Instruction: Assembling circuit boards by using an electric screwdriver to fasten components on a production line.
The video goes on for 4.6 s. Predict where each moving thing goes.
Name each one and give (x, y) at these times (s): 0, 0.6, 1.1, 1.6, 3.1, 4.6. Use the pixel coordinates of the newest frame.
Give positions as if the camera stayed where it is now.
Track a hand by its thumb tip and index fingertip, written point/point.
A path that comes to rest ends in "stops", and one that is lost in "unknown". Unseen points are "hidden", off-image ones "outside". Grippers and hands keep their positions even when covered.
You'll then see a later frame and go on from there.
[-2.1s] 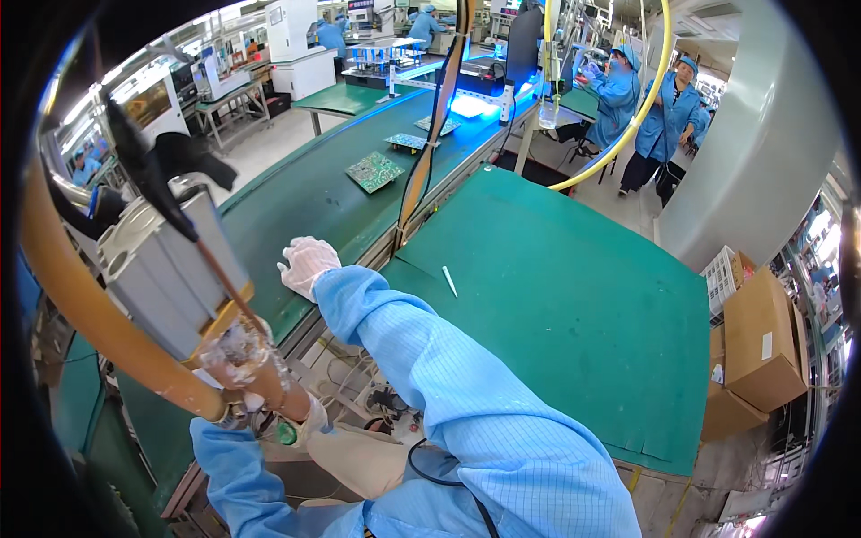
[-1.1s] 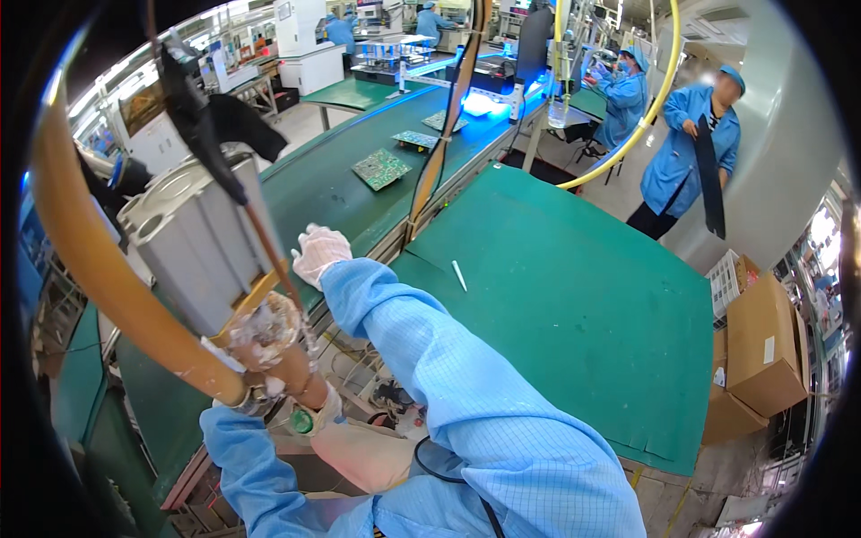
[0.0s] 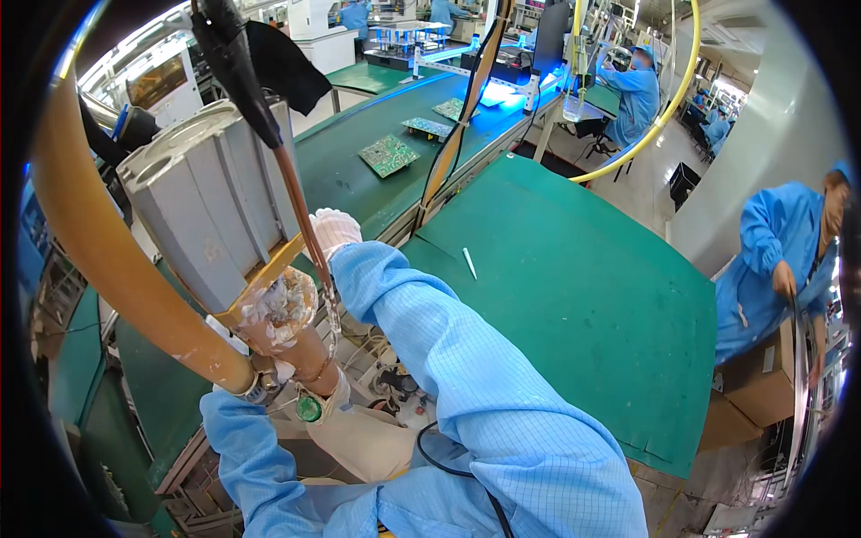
cream circuit board with green underside: (387, 155) (387, 155) (387, 155) hidden hidden (192, 283)
left hand: (236, 321)/(218, 307) (247, 324)/(231, 313) (240, 318)/(229, 314) (241, 321)/(236, 323) (263, 291)/(247, 288) (175, 343)/(176, 333)
right hand: (305, 227)/(314, 207) (307, 224)/(320, 212) (307, 230)/(317, 219) (315, 238)/(334, 232) (285, 202)/(274, 202) (293, 244)/(300, 234)

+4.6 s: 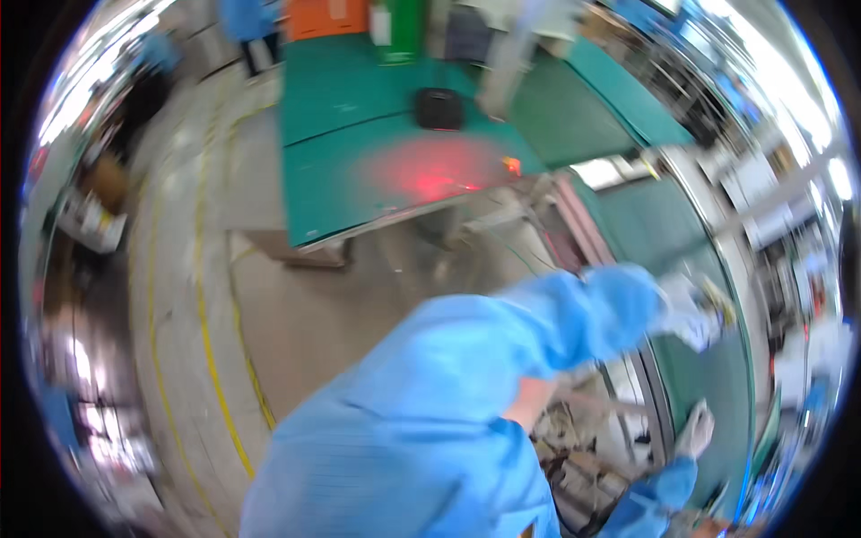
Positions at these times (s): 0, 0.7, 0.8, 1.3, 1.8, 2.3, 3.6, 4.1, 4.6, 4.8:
hanging glue dispenser gun with blue nozzle: (730, 526) (730, 526) (730, 526) (730, 526) (730, 526) (730, 526) (782, 438) (760, 447) (753, 448) (751, 448)
cream circuit board with green underside: (706, 303) (626, 278) (604, 269) (462, 150) (440, 130) (490, 146) (610, 379) (593, 415) (586, 424) (584, 423)
left hand: (712, 325)/(708, 316) (619, 266)/(630, 272) (598, 257)/(608, 259) (442, 145)/(455, 144) (423, 124)/(435, 124) (455, 142)/(473, 142) (615, 391)/(636, 370) (607, 429)/(624, 406) (589, 437)/(615, 423) (600, 438)/(616, 410)
right hand: (701, 405)/(702, 405) (704, 402)/(705, 409) (704, 399)/(706, 406) (705, 402)/(707, 408) (704, 399)/(705, 408) (742, 458)/(744, 431) (747, 408)/(750, 384) (750, 431)/(756, 394) (749, 436)/(753, 398) (749, 443)/(751, 403)

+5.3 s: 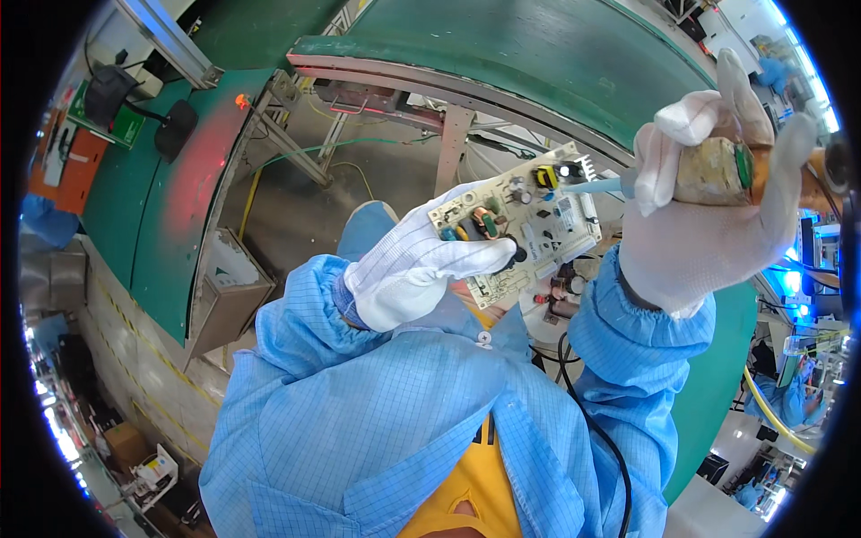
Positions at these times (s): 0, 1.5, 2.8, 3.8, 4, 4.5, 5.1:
hanging glue dispenser gun with blue nozzle: (794, 178) (785, 164) (786, 185) (783, 187) (789, 181) (811, 215) (813, 299)
cream circuit board with green underside: (518, 225) (507, 231) (496, 220) (498, 223) (504, 224) (301, 4) (236, 21)
left hand: (506, 252)/(517, 211) (459, 278)/(477, 222) (436, 202)/(470, 188) (436, 201)/(469, 195) (447, 230)/(465, 196) (300, 13)/(301, 2) (239, 30)/(232, 19)
right hand: (783, 144)/(717, 65) (736, 141)/(733, 68) (771, 169)/(709, 82) (765, 173)/(715, 94) (789, 165)/(719, 94) (809, 227)/(763, 144) (716, 182)/(724, 182)

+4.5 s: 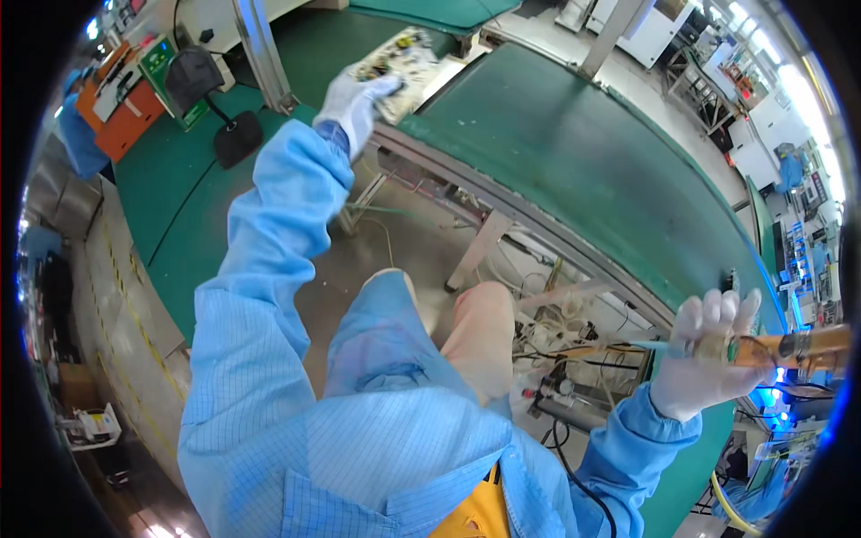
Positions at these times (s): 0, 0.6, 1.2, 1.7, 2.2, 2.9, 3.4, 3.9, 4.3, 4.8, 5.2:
hanging glue dispenser gun with blue nozzle: (774, 351) (769, 406) stops
cream circuit board with green underside: (397, 73) (324, 51) (293, 55) stops
cream circuit board with green underside: (732, 282) (732, 282) (730, 274) (643, 290) (543, 282) (396, 248) (393, 246) (265, 186) (230, 176) (282, 108) (319, 54)
left hand: (392, 79)/(394, 67) (323, 61)/(320, 47) (491, 129)/(502, 108) (624, 291)/(631, 270) (519, 292)/(536, 266) (393, 252)/(415, 220) (402, 257)/(421, 231) (268, 186)/(287, 168) (233, 177)/(248, 161) (308, 104)/(321, 90) (325, 73)/(323, 63)
right hand: (774, 357)/(749, 291) (713, 305)/(721, 306) (736, 286)/(736, 288) (692, 279)/(674, 274) (665, 273)/(676, 255) unknown

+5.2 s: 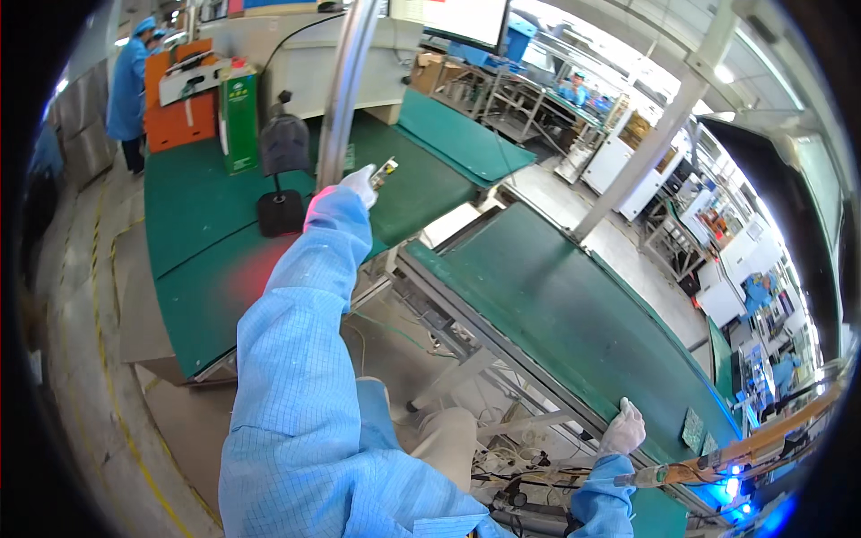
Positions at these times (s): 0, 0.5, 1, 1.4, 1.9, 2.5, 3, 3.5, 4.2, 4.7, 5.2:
cream circuit board with green underside: (693, 430) (693, 430) (693, 430) (693, 430) (694, 422) (694, 426) (660, 379) (632, 376) (558, 363) (341, 261) (302, 247)
left hand: (374, 187)/(375, 176) (420, 198)/(417, 183) (582, 372)/(585, 347) (579, 373)/(581, 349) (579, 371)/(577, 350) (580, 374)/(568, 362) (588, 360)/(586, 328) (576, 454)/(612, 410) (532, 380)/(546, 359) (322, 273)/(340, 257) (285, 256)/(300, 243)
right hand: (628, 410)/(626, 404) (628, 415)/(625, 410) (668, 422)/(680, 417) (684, 440)/(696, 438) (683, 418)/(690, 425) (689, 433)/(690, 436) (695, 378)/(669, 392) (631, 390)/(616, 372) (605, 393)/(601, 379) (625, 398)/(632, 385) (632, 389)/(638, 382)

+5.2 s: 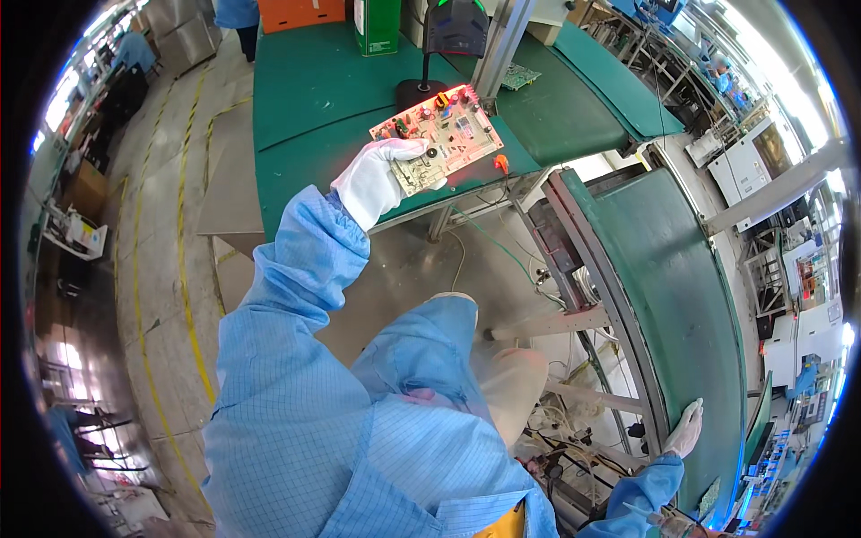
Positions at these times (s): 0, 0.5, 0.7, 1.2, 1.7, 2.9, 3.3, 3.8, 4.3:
hanging glue dispenser gun with blue nozzle: (700, 530) (700, 530) (700, 530) (700, 530) (720, 535) (749, 476) (741, 478) (743, 477) (743, 469)
cream circuit board with green underside: (437, 139) (431, 115) (443, 122) (489, 173) (593, 305) (606, 440) (605, 442) (605, 435) (603, 434)
left hand: (416, 143)/(435, 134) (410, 108)/(421, 102) (419, 112)/(430, 111) (475, 156)/(491, 160) (590, 313)/(603, 299) (572, 450)/(593, 446) (573, 459)/(601, 447) (584, 446)/(597, 440) (595, 437)/(598, 429)
right hand: (694, 404)/(701, 400) (692, 407)/(699, 398) (687, 411)/(697, 398) (719, 419)/(713, 404) (710, 532)/(739, 477) (750, 454)/(763, 406) (741, 460)/(755, 411) (743, 458)/(753, 401) (753, 451)/(759, 398)

